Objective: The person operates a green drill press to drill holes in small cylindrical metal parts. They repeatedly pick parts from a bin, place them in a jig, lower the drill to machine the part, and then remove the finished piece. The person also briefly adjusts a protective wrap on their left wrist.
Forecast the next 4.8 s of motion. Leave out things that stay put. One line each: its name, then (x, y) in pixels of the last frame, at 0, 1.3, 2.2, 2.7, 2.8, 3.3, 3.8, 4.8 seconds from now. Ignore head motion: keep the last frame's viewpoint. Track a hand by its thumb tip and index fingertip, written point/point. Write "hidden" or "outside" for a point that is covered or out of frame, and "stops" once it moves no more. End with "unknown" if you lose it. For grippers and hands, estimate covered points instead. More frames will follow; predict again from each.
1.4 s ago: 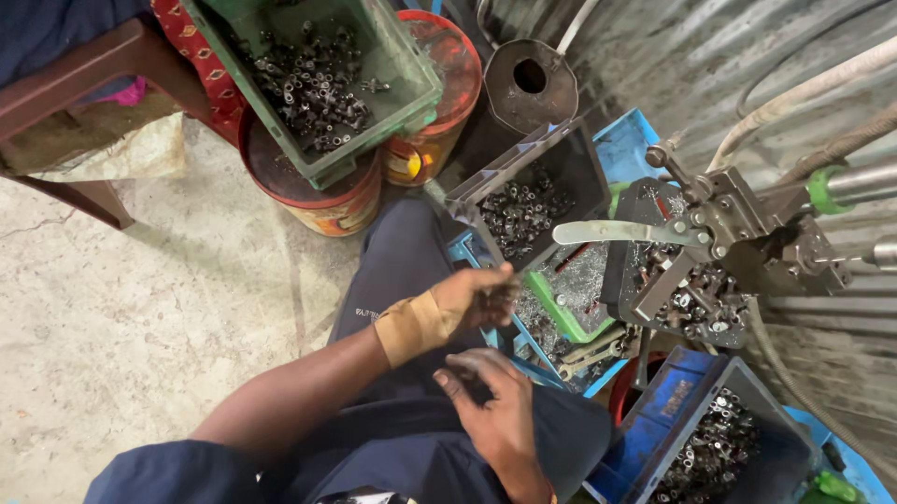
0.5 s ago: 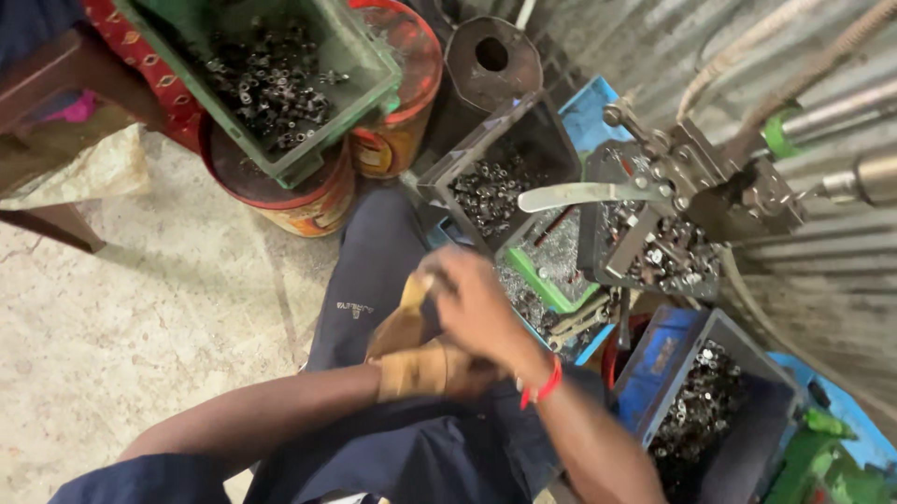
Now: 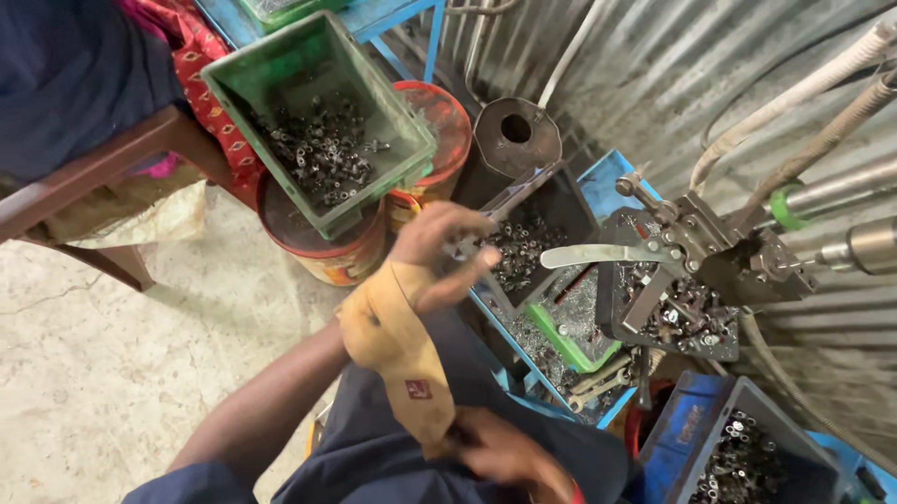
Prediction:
left hand: (494, 261)/(491, 225) (375, 286)/(480, 263) (453, 399)/(494, 300) (470, 476)/(498, 319) (466, 467)/(498, 326) (409, 336)/(504, 313) (460, 457)/(486, 407) outside/(501, 500)
right hand: (438, 447)/(426, 438) (476, 351)/(480, 345) (461, 389)/(478, 388) (446, 416)/(461, 403) (456, 413)/(471, 400) (453, 398)/(490, 397) (508, 356)/(503, 342) (438, 241)/(436, 246)

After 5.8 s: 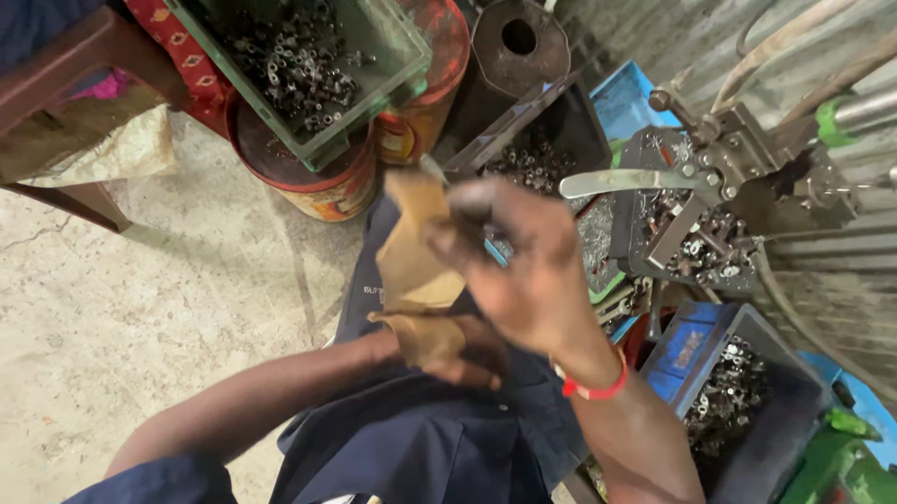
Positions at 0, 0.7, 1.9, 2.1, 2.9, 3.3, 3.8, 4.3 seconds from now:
left hand: (488, 384)/(497, 376) (448, 165)/(441, 136) (266, 132)/(362, 78) (264, 136)/(358, 79) (543, 461)/(611, 439) (561, 422)/(591, 399) (571, 426)/(583, 399) (528, 498)/(574, 493)
right hand: (436, 231)/(447, 219) (437, 371)/(412, 353) (419, 351)/(423, 350) (424, 364)/(424, 361) (471, 278)/(451, 268) (502, 286)/(483, 272) (515, 291)/(506, 279) (490, 312)/(472, 292)

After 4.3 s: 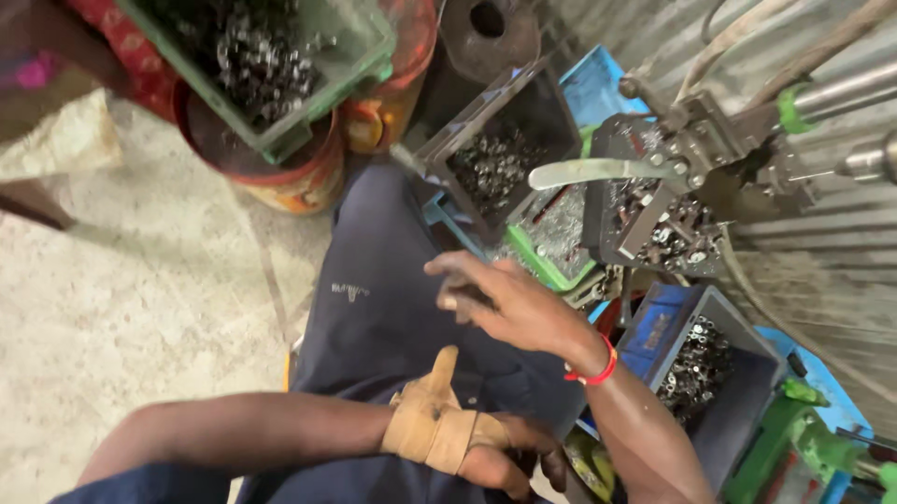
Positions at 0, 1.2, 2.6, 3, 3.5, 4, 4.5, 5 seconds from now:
silver toggle clamp lever: (582, 169) (582, 169) (582, 169) (582, 169) (592, 170) (591, 160) (594, 144) (603, 100)
small cylindrical metal part: hidden hidden hidden (646, 260) (667, 222) (668, 202) (691, 196) hidden
left hand: (504, 494)/(548, 484) (494, 357)/(513, 344) (415, 226)/(388, 235) (516, 188)/(537, 140) (595, 202)/(603, 142) (586, 169)/(593, 117) (598, 118)/(621, 70) (646, 95)/(638, 80)
right hand: (462, 308)/(443, 289) (441, 357)/(436, 341) (571, 341)/(586, 332) (649, 261)/(665, 265) (681, 240)/(687, 227) (661, 214)/(678, 206) (717, 223)/(727, 221) outside

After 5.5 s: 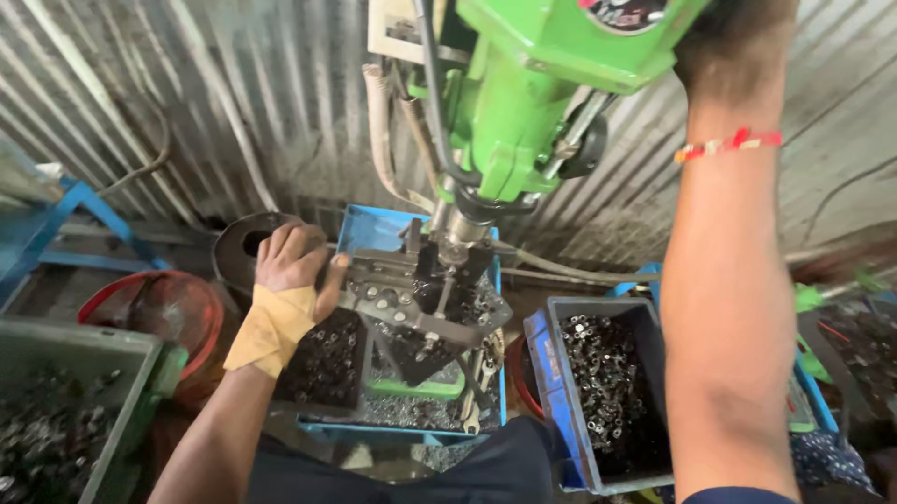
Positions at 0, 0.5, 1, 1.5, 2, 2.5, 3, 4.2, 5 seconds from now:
silver toggle clamp lever: (317, 290) (318, 295) (321, 286) (317, 287) (311, 291) (335, 318) (333, 341) stops
drill press feed handle: (637, 108) (666, 127) (652, 174) (642, 186) (627, 199) (616, 91) hidden hidden hidden
left hand: (342, 262)/(329, 258) (342, 263)/(331, 253) (343, 262)/(329, 259) (344, 262)/(329, 257) (341, 261)/(328, 256) (323, 306)/(314, 277) (339, 354)/(323, 360) (340, 357)/(318, 372) (339, 356)/(317, 371)

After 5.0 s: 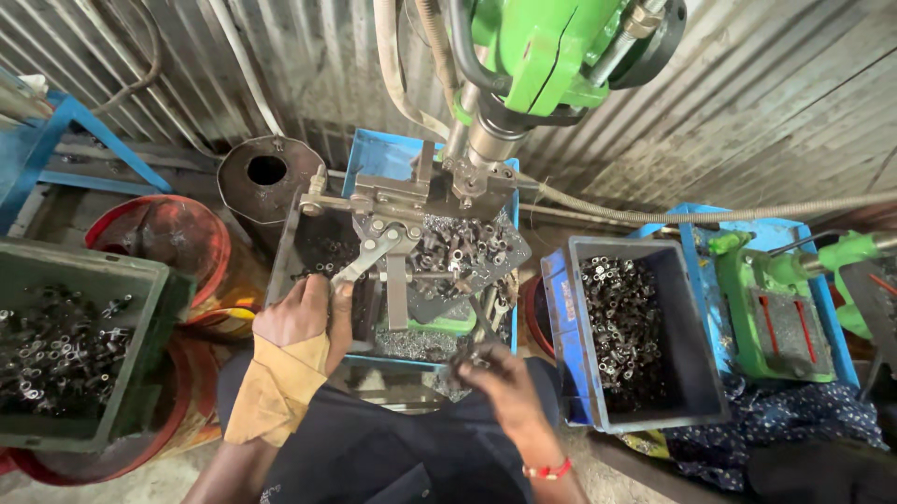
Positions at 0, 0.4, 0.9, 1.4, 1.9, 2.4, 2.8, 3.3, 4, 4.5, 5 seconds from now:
silver toggle clamp lever: (346, 276) (345, 272) (320, 238) (317, 211) (321, 214) (323, 215) (318, 218) (321, 218) (345, 252) (359, 264) (358, 268)
drill press feed handle: hidden hidden hidden outside (738, 68) (720, 84) (711, 98) (694, 111) hidden hidden hidden
small cylindrical metal part: (464, 364) (459, 212) hidden hidden hidden hidden hidden hidden hidden (470, 211) (485, 293)
left hand: (346, 288)/(323, 302) (346, 283)/(323, 296) (334, 212)/(321, 192) (351, 185)/(330, 187) (348, 188)/(332, 184) (350, 188)/(331, 188) (350, 188)/(331, 188) (351, 187)/(332, 186) (337, 224)/(332, 187) (348, 276)/(344, 250) (355, 278)/(347, 270)
right hand: (466, 365)/(464, 356) (477, 218)/(475, 215) (567, 168)/(563, 162) outside outside/(883, 169) outside/(846, 208) outside/(816, 233) outside/(776, 257) (599, 136)/(593, 150) (487, 204)/(475, 213) (474, 298)/(474, 302)

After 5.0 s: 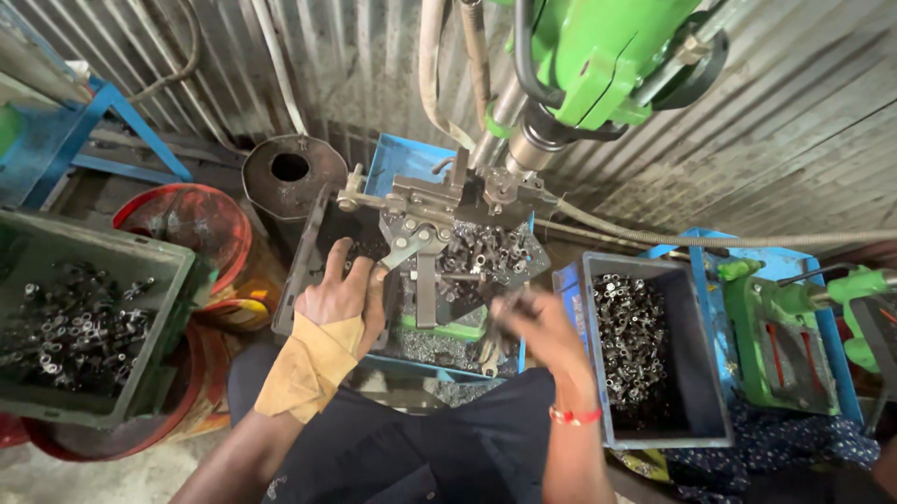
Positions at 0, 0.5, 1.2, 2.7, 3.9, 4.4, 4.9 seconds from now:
silver toggle clamp lever: (383, 266) (381, 266) (380, 265) (357, 222) (354, 217) (353, 217) (368, 248)
drill press feed handle: hidden hidden hidden (812, 7) (753, 131) (718, 162) outside
left hand: (380, 276)/(372, 268) (376, 276)/(369, 266) (374, 274)/(367, 267) (386, 194)/(368, 189) (384, 193)/(366, 187) (384, 193)/(367, 188) (362, 227)/(359, 188)
right hand: (491, 305)/(491, 309) (512, 257)/(526, 246) (495, 238)/(497, 223) outside outside/(888, 275) outside/(806, 302) outside

